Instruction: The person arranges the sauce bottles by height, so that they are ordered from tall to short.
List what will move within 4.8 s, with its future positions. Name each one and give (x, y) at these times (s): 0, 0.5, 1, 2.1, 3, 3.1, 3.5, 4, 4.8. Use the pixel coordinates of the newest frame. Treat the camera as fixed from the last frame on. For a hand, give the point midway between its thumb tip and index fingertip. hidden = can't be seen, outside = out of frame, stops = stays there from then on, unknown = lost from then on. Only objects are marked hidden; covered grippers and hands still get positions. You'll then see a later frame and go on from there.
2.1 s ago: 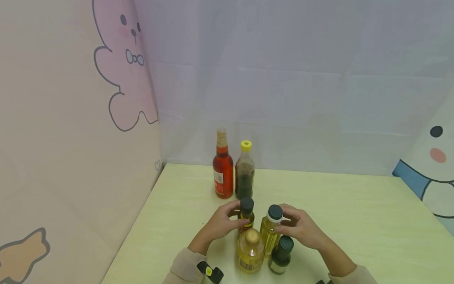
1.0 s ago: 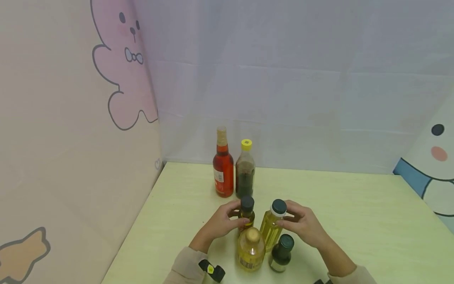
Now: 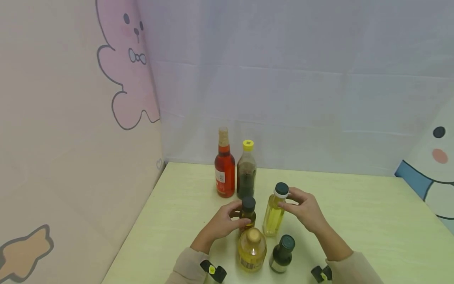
slim pale yellow oil bottle with dark cap: (275, 211) (274, 203) (273, 193) hidden (265, 179) stops
right hand: (277, 198) (276, 189) (274, 180) unknown

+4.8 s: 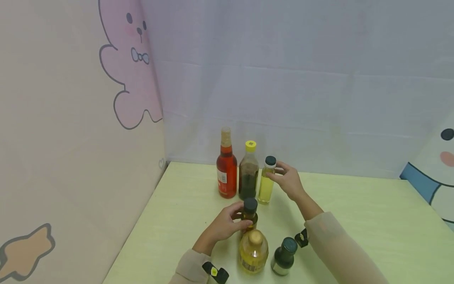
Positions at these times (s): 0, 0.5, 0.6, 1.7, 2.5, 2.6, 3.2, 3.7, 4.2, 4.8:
small red-labeled oil bottle with black cap: (250, 218) (250, 218) (250, 218) (250, 218) (250, 218) (250, 218) (249, 218) (248, 216) (248, 213) (256, 205)
left hand: (252, 214) (252, 214) (252, 214) (252, 215) (251, 215) (252, 215) (251, 215) (250, 212) (250, 207) (258, 196)
right hand: (267, 169) (268, 168) (269, 168) (285, 181) (294, 201) (294, 203) (295, 219) (294, 229) (290, 237) (288, 246)

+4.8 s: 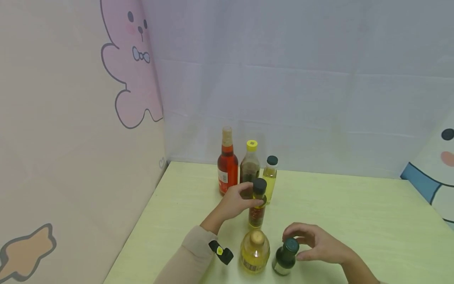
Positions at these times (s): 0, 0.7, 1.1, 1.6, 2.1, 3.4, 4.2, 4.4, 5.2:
small red-labeled oil bottle with black cap: (258, 204) (269, 197) (272, 195) (276, 190) (283, 190) stops
left hand: (259, 195) (274, 188) (278, 188) (281, 183) (288, 184) (292, 179) (290, 179) stops

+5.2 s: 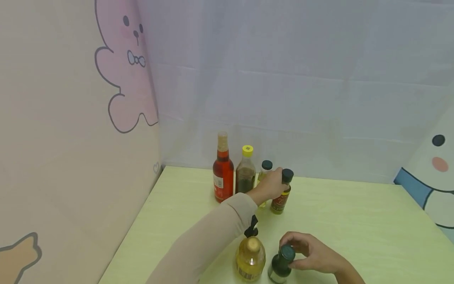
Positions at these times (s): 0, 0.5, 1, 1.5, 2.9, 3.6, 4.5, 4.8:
left hand: (285, 181) (286, 180) (285, 179) (285, 178) (283, 177) (281, 184) (270, 189) (267, 194)

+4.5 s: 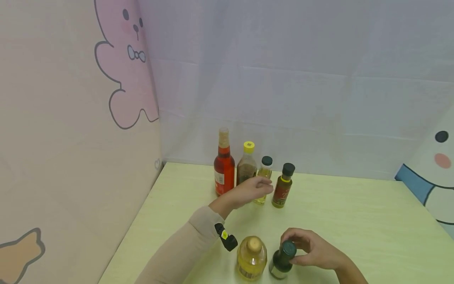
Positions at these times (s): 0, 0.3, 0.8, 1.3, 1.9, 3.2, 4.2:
round yellow oil bottle with gold cap: (252, 258) (252, 258) (252, 258) (252, 258) (252, 258) (252, 257) (253, 248)
left hand: (271, 186) (268, 191) (265, 202) (262, 219) (255, 242) (252, 252) (254, 240)

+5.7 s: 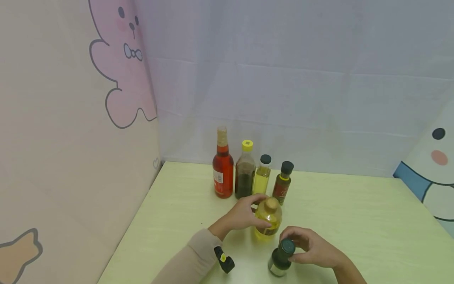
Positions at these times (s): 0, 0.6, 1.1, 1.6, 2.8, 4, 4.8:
round yellow oil bottle with gold cap: (268, 219) (280, 214) (289, 211) (298, 208) (305, 202) stops
left hand: (270, 212) (283, 207) (292, 205) (302, 202) (308, 198) (307, 196) (305, 191)

